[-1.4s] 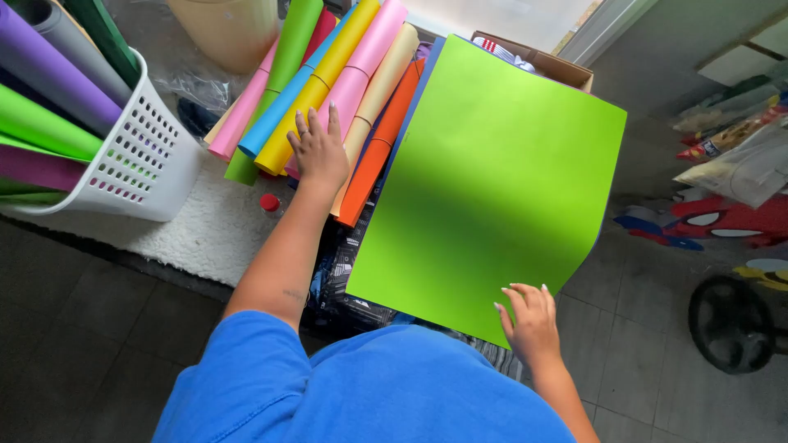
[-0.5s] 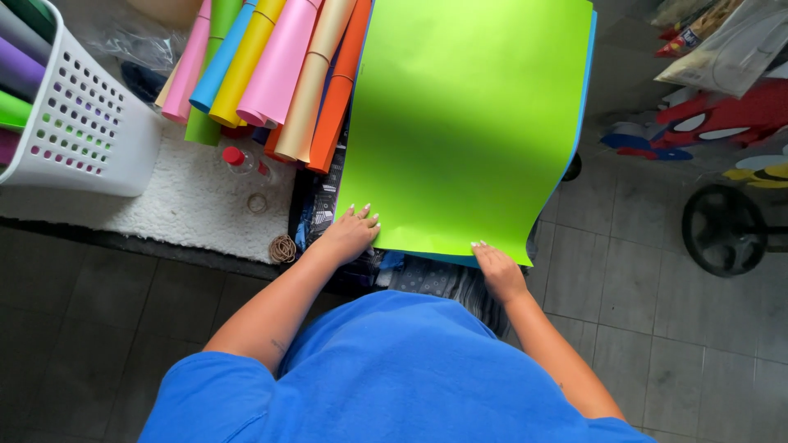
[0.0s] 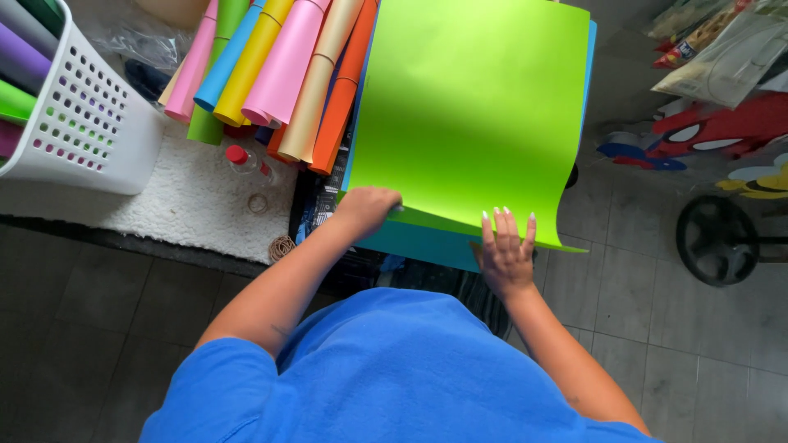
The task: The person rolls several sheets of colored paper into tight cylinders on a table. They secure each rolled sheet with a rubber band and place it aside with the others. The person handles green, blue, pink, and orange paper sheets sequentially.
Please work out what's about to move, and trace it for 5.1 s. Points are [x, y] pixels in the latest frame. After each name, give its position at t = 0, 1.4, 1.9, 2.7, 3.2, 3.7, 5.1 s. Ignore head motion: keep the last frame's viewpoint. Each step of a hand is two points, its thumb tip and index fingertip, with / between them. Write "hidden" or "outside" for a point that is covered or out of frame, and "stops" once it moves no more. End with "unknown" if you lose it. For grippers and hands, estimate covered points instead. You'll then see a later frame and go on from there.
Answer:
lime green paper sheet: [468, 123] [466, 116] [448, 92] [462, 111] [439, 106] [464, 126] [442, 97]
left hand: [392, 207]/[396, 205] [408, 190]/[419, 191] [417, 191]/[424, 191] [403, 187]/[412, 186] [395, 189]/[404, 186] [419, 190]/[422, 193] [407, 184]/[412, 182]
right hand: [481, 238]/[482, 216] [462, 230]/[462, 208] [483, 196]/[480, 198] [471, 234]/[474, 214] [475, 224]/[472, 202] [468, 238]/[463, 213] [526, 229]/[518, 211]

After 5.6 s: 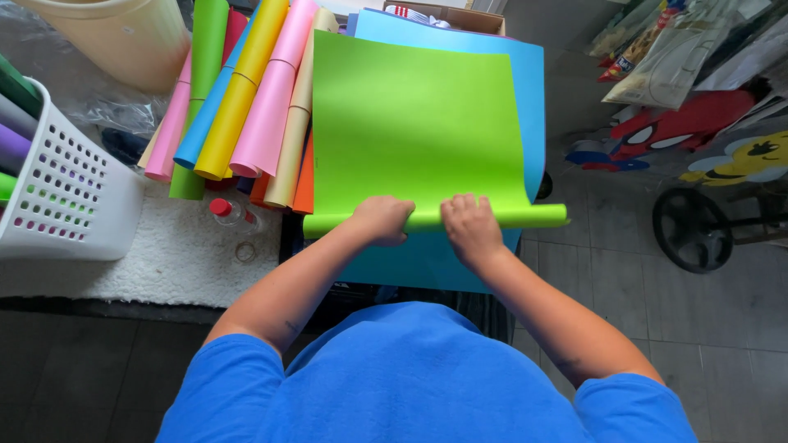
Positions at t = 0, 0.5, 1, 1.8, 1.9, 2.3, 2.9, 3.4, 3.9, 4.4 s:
lime green paper sheet: [419, 138] [426, 154] [432, 162] [427, 167] [433, 166] [434, 177] [419, 184] [430, 202] [428, 209] [427, 216]
left hand: [400, 236]/[401, 219] [403, 225]/[411, 219] [413, 212]/[415, 214] [412, 206]/[415, 206] [403, 222]/[410, 203] [404, 222]/[411, 200] [417, 197]/[419, 199] [406, 196]/[411, 198] [402, 200]/[413, 199] [395, 204]/[407, 205]
right hand: [451, 218]/[449, 209] [445, 228]/[442, 224] [437, 247]/[436, 225] [440, 232]/[444, 213] [446, 214]/[439, 206] [443, 214]/[437, 201] [430, 229]/[448, 200] [448, 203]/[441, 194] [435, 235]/[437, 209] [443, 246]/[440, 220]

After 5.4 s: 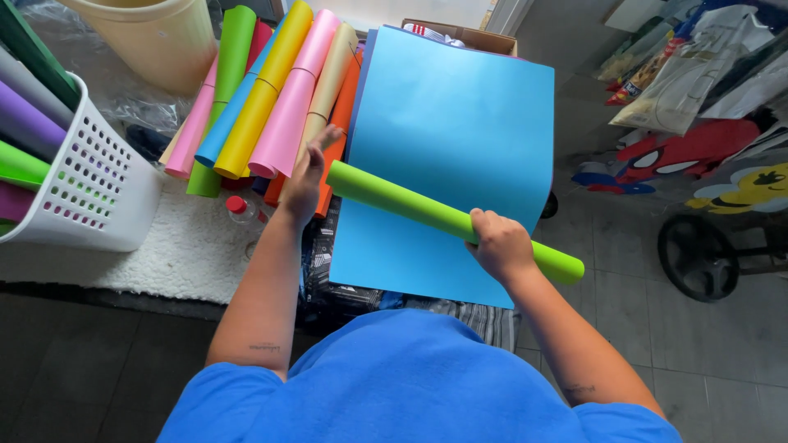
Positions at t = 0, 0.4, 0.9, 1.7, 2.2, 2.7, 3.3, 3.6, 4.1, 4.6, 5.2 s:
lime green paper sheet: [453, 221] [445, 219] [421, 224] [443, 257] [449, 249] [435, 244] [432, 242] [435, 244] [441, 249] [449, 243] [492, 267]
bunch of brown rubber bands: hidden hidden [276, 290] [276, 290] [276, 290] [277, 290] [243, 248] [246, 246] stops
single tan rubber band: hidden hidden hidden hidden hidden hidden hidden hidden [248, 252] [278, 205] [380, 209]
left hand: [307, 146]/[334, 124] [376, 195]/[343, 143] [387, 231]/[396, 217] [423, 244]/[429, 246] [254, 256]/[250, 248] [279, 291]/[270, 287] [253, 251]/[232, 249] [245, 255]/[243, 244] [261, 255]/[256, 251] [287, 212]/[260, 199] [394, 242]/[383, 193]
right hand: [475, 236]/[476, 218] [468, 227]/[466, 216] [545, 217]/[541, 172] [444, 276]/[444, 238] [442, 266]/[448, 245] [426, 254]/[438, 241] [424, 254]/[436, 241] [426, 256]/[438, 243] [435, 263]/[442, 244] [447, 263]/[454, 242] [492, 282]/[507, 269]

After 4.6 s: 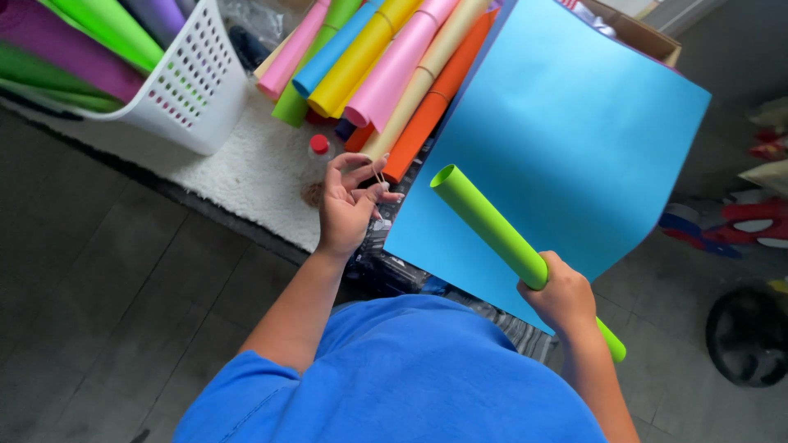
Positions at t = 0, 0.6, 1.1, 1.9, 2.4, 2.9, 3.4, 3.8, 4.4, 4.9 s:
lime green paper sheet: [529, 265] [571, 308] [546, 311] [523, 273] [579, 237] [623, 224] [605, 199] [563, 167] outside [413, 26]
single tan rubber band: [377, 175] [481, 213] [493, 216] [516, 254] [531, 236] [600, 223] [574, 204] [540, 172] outside [411, 4]
left hand: [383, 185]/[361, 162] [488, 256]/[500, 204] [520, 281]/[504, 196] [504, 306]/[534, 244] [518, 238]/[534, 210] [528, 301]/[531, 263] [527, 285]/[525, 252] [454, 233]/[457, 184] [386, 53]/[366, 22] [450, 246]/[466, 227]
right hand: [521, 284]/[535, 264] [563, 322]/[586, 315] [535, 332]/[551, 319] [501, 303]/[512, 285] [533, 259]/[550, 251] [654, 232]/[629, 197] [636, 198]/[600, 179] [592, 206]/[562, 192] [571, 257]/[554, 262] [483, 310]/[498, 274]

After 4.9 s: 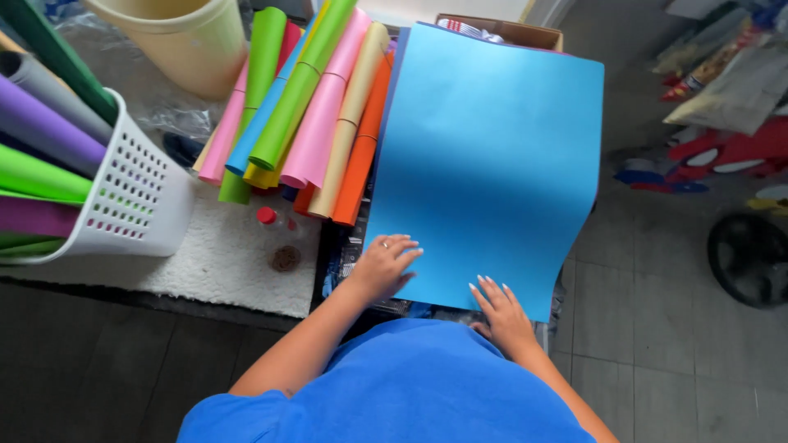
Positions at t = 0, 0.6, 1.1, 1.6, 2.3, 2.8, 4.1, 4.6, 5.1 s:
light blue paper sheet: [486, 166] [480, 181] [482, 173] [485, 171] [479, 164] [485, 166] [476, 176] [481, 158] [475, 160]
left hand: [413, 275]/[420, 254] [416, 303]/[423, 277] [413, 274]/[411, 277] [441, 249]/[442, 245] [448, 272]/[450, 254] [461, 251]/[463, 253] [459, 269]/[455, 273] [390, 247]/[394, 247] [446, 242]/[445, 246]
right hand: [470, 325]/[471, 286] [492, 306]/[486, 297] [502, 296]/[497, 288] [486, 257]/[486, 250] [481, 259]/[478, 259] [491, 259]/[488, 245] [531, 263]/[529, 265] [519, 246]/[517, 254] [498, 249]/[494, 250]

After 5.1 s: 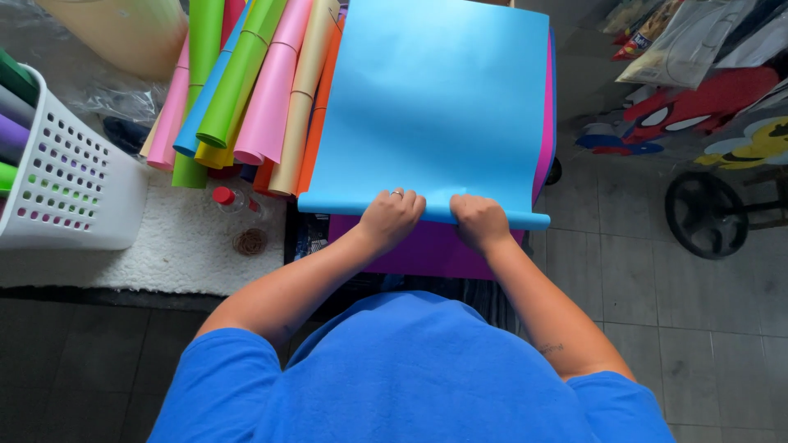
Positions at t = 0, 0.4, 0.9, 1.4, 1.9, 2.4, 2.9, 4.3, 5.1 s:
light blue paper sheet: [433, 121] [411, 122] [428, 130] [443, 152] [433, 136] [430, 131] [428, 130] [435, 171] [437, 180]
left hand: [411, 206]/[411, 209] [390, 224]/[393, 219] [374, 223]/[382, 214] [401, 226]/[405, 232] [414, 219]/[411, 225] [409, 219]/[411, 224] [417, 215]/[418, 219] [413, 223]/[418, 225] [407, 237]/[411, 216]
right hand: [463, 210]/[459, 210] [463, 214]/[460, 217] [475, 243]/[467, 233] [457, 260]/[446, 237] [460, 226]/[456, 227] [476, 253]/[475, 234] [450, 222]/[449, 219] [445, 253]/[441, 223] [448, 219]/[444, 211]

